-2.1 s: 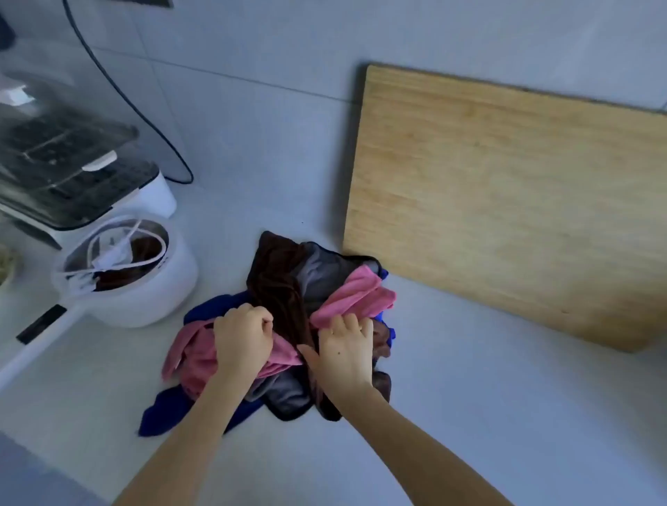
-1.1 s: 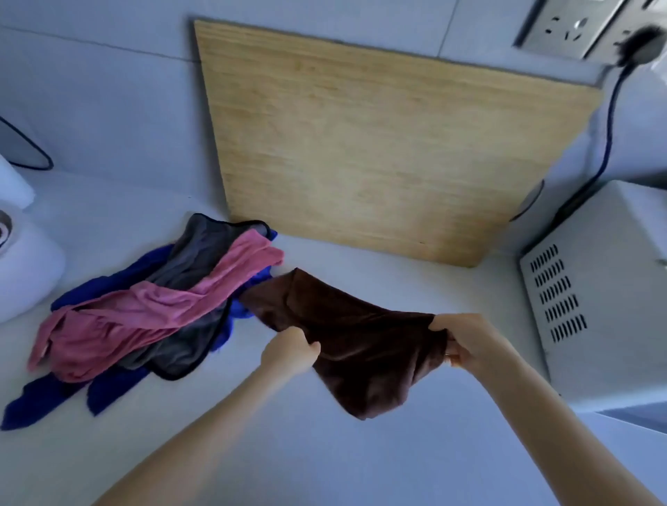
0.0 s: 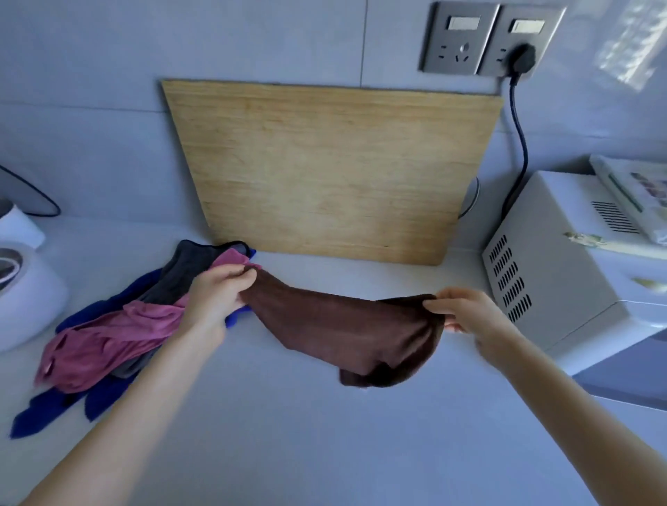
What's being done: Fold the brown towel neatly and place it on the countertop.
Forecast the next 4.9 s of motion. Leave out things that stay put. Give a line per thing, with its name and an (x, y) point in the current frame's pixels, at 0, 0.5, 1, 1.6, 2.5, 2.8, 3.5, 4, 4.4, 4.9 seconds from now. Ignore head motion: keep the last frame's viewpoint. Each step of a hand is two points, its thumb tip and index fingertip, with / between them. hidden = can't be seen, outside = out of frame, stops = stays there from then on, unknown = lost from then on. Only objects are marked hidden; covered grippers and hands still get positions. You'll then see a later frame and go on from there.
brown towel: (349, 329) (324, 196) (325, 404) (331, 394) (329, 398) (341, 336) (336, 405) (339, 390) (340, 388) (307, 385)
left hand: (254, 274)/(258, 270) (214, 136)/(211, 141) (235, 416)/(229, 421) (288, 326)/(283, 332) (303, 325)/(296, 321) (285, 276)/(281, 267) (265, 412)/(260, 403) (271, 352)/(260, 348) (281, 370)/(279, 383) (279, 361)/(275, 363)
right hand: (423, 307)/(430, 304) (464, 166)/(488, 182) (421, 443)/(430, 450) (393, 339)/(400, 337) (410, 341)/(406, 342) (443, 285)/(439, 286) (435, 441)/(431, 439) (412, 363)/(431, 360) (409, 408)/(411, 409) (336, 404)/(332, 384)

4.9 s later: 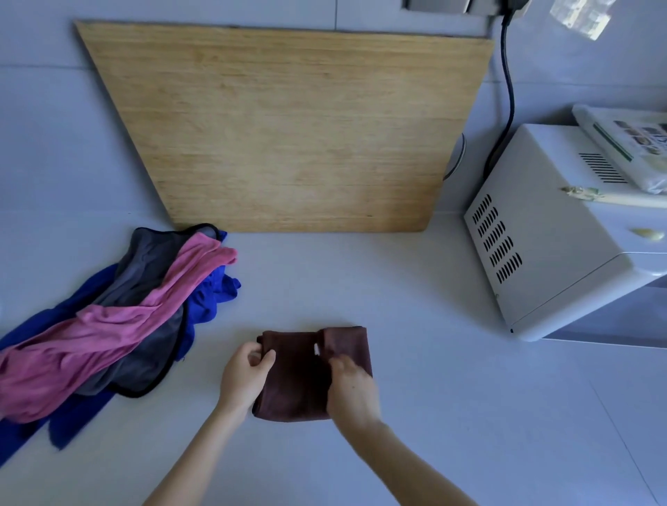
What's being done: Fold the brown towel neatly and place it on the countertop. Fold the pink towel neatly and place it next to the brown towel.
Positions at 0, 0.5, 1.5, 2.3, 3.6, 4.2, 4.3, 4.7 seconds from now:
brown towel: (310, 373) (344, 372) (453, 370) (477, 358) stops
plain pink towel: (113, 326) (113, 326) (113, 326) (113, 326) (264, 347) (353, 316) (366, 309) (348, 280)
left hand: (273, 351)/(269, 354) (332, 337)/(325, 336) (426, 359)/(415, 357) (227, 333)/(229, 334) (309, 294)/(309, 304) (277, 263)/(268, 266) (260, 246)/(250, 251) (239, 147)/(232, 181)
right hand: (341, 387)/(333, 368) (354, 400)/(359, 418) (488, 365)/(480, 350) (338, 333)/(333, 324) (329, 305)/(322, 316) (434, 240)/(434, 252) (453, 230)/(446, 242) (457, 172)/(453, 191)

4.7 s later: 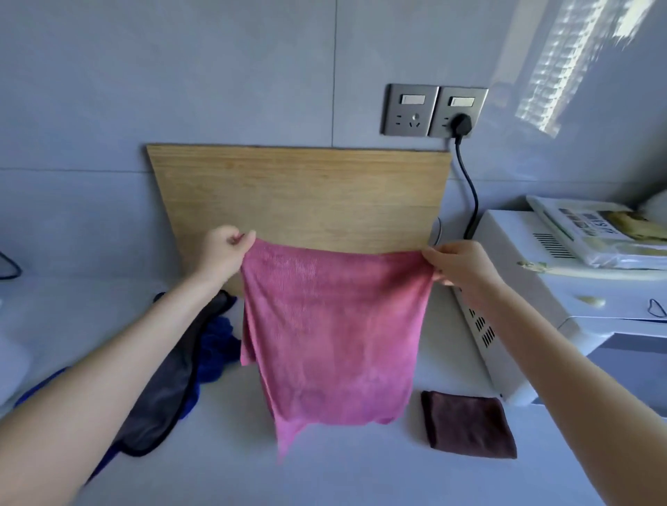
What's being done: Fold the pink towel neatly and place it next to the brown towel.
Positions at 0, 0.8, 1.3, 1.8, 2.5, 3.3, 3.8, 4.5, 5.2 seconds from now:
plain pink towel: (336, 336) (320, 442) (319, 439) (320, 414) (321, 411) (320, 439) (321, 438) (293, 433) (326, 440)
left hand: (254, 231)/(247, 256) (241, 474)/(223, 479) (261, 373)/(257, 371) (261, 362)/(256, 364) (271, 339)/(270, 340) (244, 480)/(249, 477) (272, 429)/(263, 434) (263, 414)/(252, 422) (334, 404)/(329, 412)
right hand: (422, 250)/(421, 264) (413, 491)/(417, 501) (378, 365)/(376, 364) (383, 363)/(379, 359) (383, 344)/(383, 342) outside/(399, 492) (375, 453)/(380, 446) (298, 460)/(316, 404) (342, 443)/(352, 473)

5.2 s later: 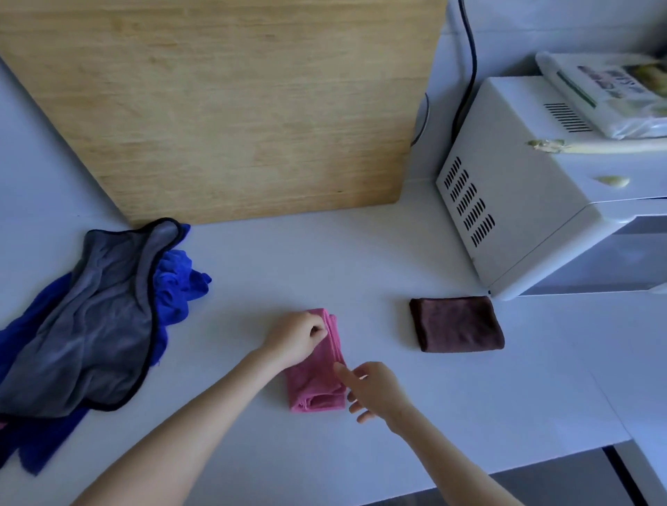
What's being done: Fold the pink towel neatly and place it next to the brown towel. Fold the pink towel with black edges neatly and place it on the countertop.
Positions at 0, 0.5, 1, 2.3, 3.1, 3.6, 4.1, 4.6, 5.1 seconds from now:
plain pink towel: (316, 365) (315, 363) (324, 369) (477, 322) (459, 322) stops
pink and grey towel with black edges: (96, 323) (96, 323) (96, 323) (96, 323) (97, 320) (107, 320) (159, 297) (333, 231) (300, 255)
left hand: (321, 327)/(316, 335) (329, 315)/(325, 315) (351, 313)/(331, 330) (365, 291)/(357, 309) (157, 300)/(139, 300) (114, 279)/(129, 261) (131, 241)/(130, 230) (268, 180)/(270, 142) (291, 144)/(294, 153)
right hand: (334, 366)/(346, 390) (342, 390)/(348, 404) (333, 388)/(354, 396) (412, 315)/(411, 319) (269, 352)/(263, 319) (161, 298)/(164, 256) (285, 205)/(283, 210) (289, 100)/(304, 111) (341, 276)/(365, 270)

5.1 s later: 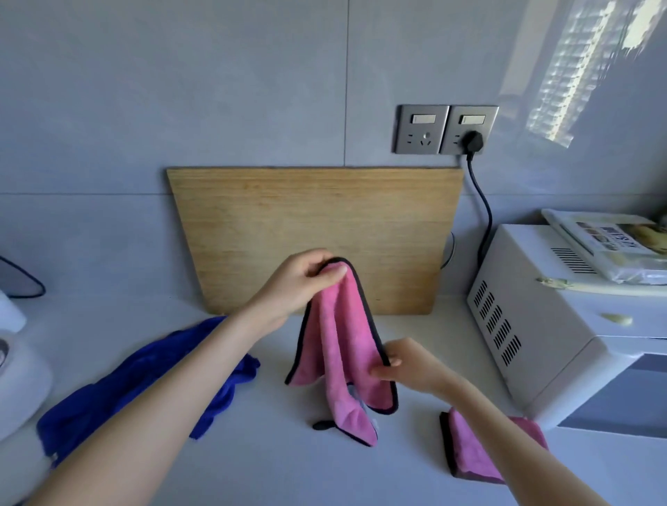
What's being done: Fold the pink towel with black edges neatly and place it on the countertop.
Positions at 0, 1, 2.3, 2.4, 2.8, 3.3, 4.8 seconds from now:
pink and grey towel with black edges: (342, 349) (333, 399) (332, 438) (331, 447) (305, 445) (308, 439) (395, 382)
left hand: (347, 271)/(349, 277) (256, 408)/(254, 410) (262, 430)/(253, 451) (260, 437)/(249, 459) (267, 441)/(264, 437) (277, 435)/(270, 426) (357, 375)/(354, 379)
right hand: (374, 373)/(394, 369) (408, 416)/(417, 417) (393, 459)/(409, 466) (392, 471)/(408, 476) (342, 456)/(346, 401) (317, 482)/(312, 448) (435, 366)/(415, 354)

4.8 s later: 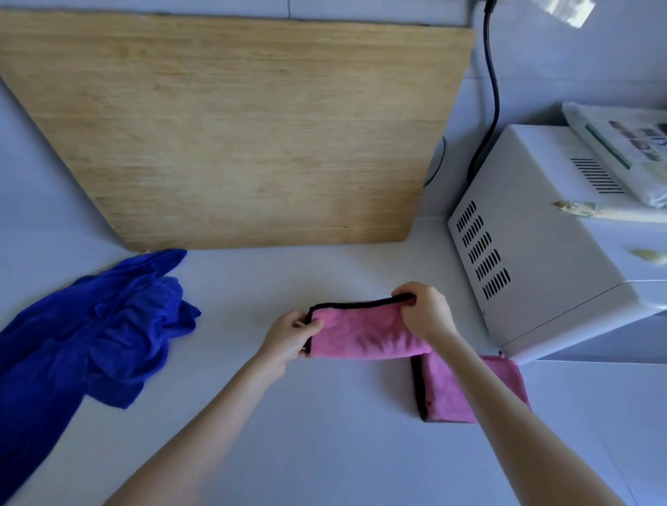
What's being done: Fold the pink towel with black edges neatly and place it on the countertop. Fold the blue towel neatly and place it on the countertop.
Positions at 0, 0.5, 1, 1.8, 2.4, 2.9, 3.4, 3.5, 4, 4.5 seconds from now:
pink and grey towel with black edges: (365, 329) (382, 306) (387, 309) stops
blue towel: (125, 334) (125, 334) (105, 326) (24, 372) (116, 381) (143, 371) (98, 310) (106, 306) (244, 371) (242, 378)
blue towel: (36, 386) (36, 386) (36, 386) outside outside stops
left hand: (320, 322)/(315, 327) (330, 298)/(318, 317) (132, 363)/(116, 343) (10, 337)/(18, 342) (93, 350)/(79, 359) (101, 313)/(107, 324) outside outside (158, 309)/(158, 316) (145, 371)/(134, 373)
right hand: (412, 309)/(389, 295) (398, 315)/(391, 300) (253, 354)/(247, 343) (123, 313)/(123, 323) (201, 368)/(211, 367) (208, 347)/(206, 354) (191, 330)/(198, 325) (215, 343)/(215, 347) (333, 274)/(333, 282) (315, 399)/(315, 402)

